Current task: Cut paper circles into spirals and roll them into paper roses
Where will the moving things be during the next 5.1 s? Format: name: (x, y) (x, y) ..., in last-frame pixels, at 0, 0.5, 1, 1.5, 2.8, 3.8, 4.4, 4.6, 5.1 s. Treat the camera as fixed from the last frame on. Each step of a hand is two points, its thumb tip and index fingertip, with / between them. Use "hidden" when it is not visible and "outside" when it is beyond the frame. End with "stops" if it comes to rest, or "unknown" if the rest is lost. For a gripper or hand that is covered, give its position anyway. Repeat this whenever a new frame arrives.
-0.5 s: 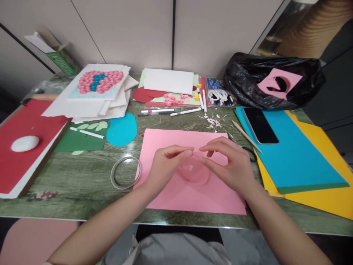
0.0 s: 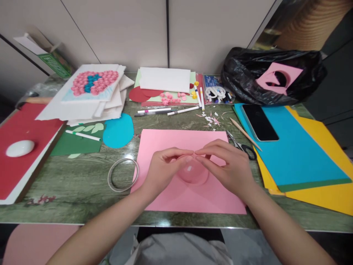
pink paper spiral: (194, 166) (193, 166) (192, 167) (192, 167) (193, 172) (196, 173) (193, 172) (192, 172) (191, 170)
left hand: (192, 159)/(193, 154) (192, 157)/(192, 154) (194, 158)/(193, 155) (195, 159)/(195, 156) (197, 169)/(202, 166) (203, 177)/(206, 173) (199, 165)/(200, 168) (196, 159)/(197, 163) (195, 159)/(198, 160)
right hand: (199, 157)/(196, 155) (199, 156)/(196, 155) (198, 158)/(197, 158) (197, 159)/(197, 160) (196, 166)/(206, 166) (196, 171)/(214, 171) (195, 170)/(210, 169) (198, 164)/(199, 160) (198, 159)/(196, 158)

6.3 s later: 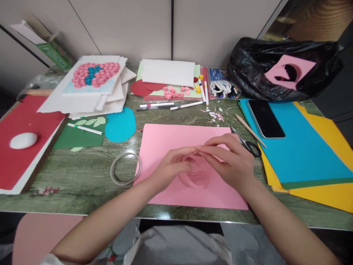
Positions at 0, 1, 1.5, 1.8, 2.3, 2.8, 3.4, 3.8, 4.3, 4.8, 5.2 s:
left hand: (196, 167)/(206, 151) (197, 167)/(206, 159) (205, 166)/(208, 163) (206, 164)/(205, 167) (195, 150)/(198, 153) (196, 153)/(195, 143) (201, 161)/(199, 147) (197, 158)/(194, 143) (204, 164)/(199, 144) (206, 168)/(203, 153) (197, 159)/(194, 147)
right hand: (203, 152)/(199, 149) (200, 158)/(211, 158) (200, 159)/(211, 161) (202, 159)/(211, 165) (200, 156)/(206, 156) (200, 155)/(195, 152) (198, 156)/(200, 160) (199, 156)/(191, 151) (199, 155)/(200, 154) (196, 159)/(203, 163) (196, 157)/(193, 154)

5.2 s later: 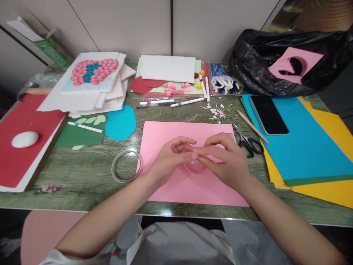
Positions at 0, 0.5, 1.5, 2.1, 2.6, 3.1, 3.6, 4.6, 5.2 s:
left hand: (198, 156)/(195, 144) (201, 158)/(200, 145) (199, 158)/(198, 143) (200, 157)/(198, 143) (204, 162)/(202, 147) (198, 155)/(197, 141) (197, 154)/(195, 141) (198, 153)/(193, 141) (203, 160)/(199, 144)
right hand: (197, 154)/(194, 151) (200, 152)/(200, 152) (196, 155)/(193, 151) (199, 153)/(192, 149) (197, 154)/(205, 159) (197, 153)/(196, 153) (198, 153)/(188, 150) (198, 153)/(190, 149) (200, 153)/(202, 156)

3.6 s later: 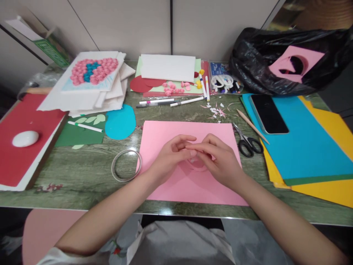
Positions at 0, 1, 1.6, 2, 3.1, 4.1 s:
left hand: (197, 153)/(195, 140) (197, 152)/(193, 140) (202, 159)/(199, 143) (203, 159)/(200, 145) (199, 154)/(196, 142) (198, 154)/(194, 145)
right hand: (198, 152)/(187, 149) (197, 152)/(189, 148) (199, 152)/(201, 155) (199, 154)/(204, 158) (196, 152)/(198, 154) (198, 153)/(197, 153)

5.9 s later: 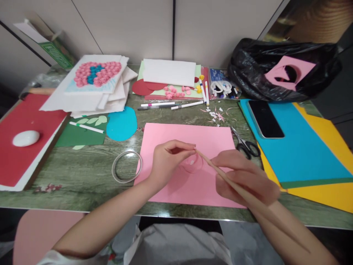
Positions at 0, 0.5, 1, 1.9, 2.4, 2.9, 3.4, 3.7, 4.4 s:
pointed wooden stick: (248, 197) (222, 199) (216, 191) (213, 184) (211, 186) (213, 184) (213, 185) (214, 185) (215, 179)
left hand: (196, 151)/(194, 149) (194, 150)/(194, 147) (194, 148)/(194, 147) (189, 143)/(189, 140) (190, 144)/(190, 142) (190, 145)/(190, 143) (190, 144)/(190, 142) (191, 145)/(192, 143) (189, 143)/(189, 141)
right hand: (216, 178)/(223, 188) (208, 177)/(200, 182) (203, 175)/(211, 191) (208, 173)/(197, 169) (204, 172)/(198, 171) (200, 168)/(198, 170) (201, 168)/(201, 170) (199, 165)/(207, 175) (203, 165)/(199, 167)

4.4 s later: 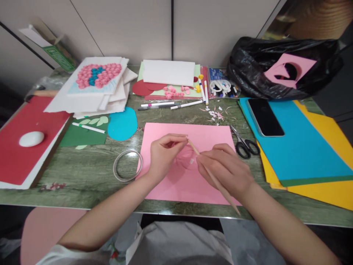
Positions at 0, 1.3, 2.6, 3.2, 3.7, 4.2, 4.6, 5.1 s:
right hand: (200, 163)/(197, 164) (197, 161)/(206, 171) (203, 162)/(196, 158) (195, 160)/(201, 164) (194, 159)/(211, 168) (201, 162)/(198, 161) (209, 168)/(195, 168) (199, 163)/(203, 169)

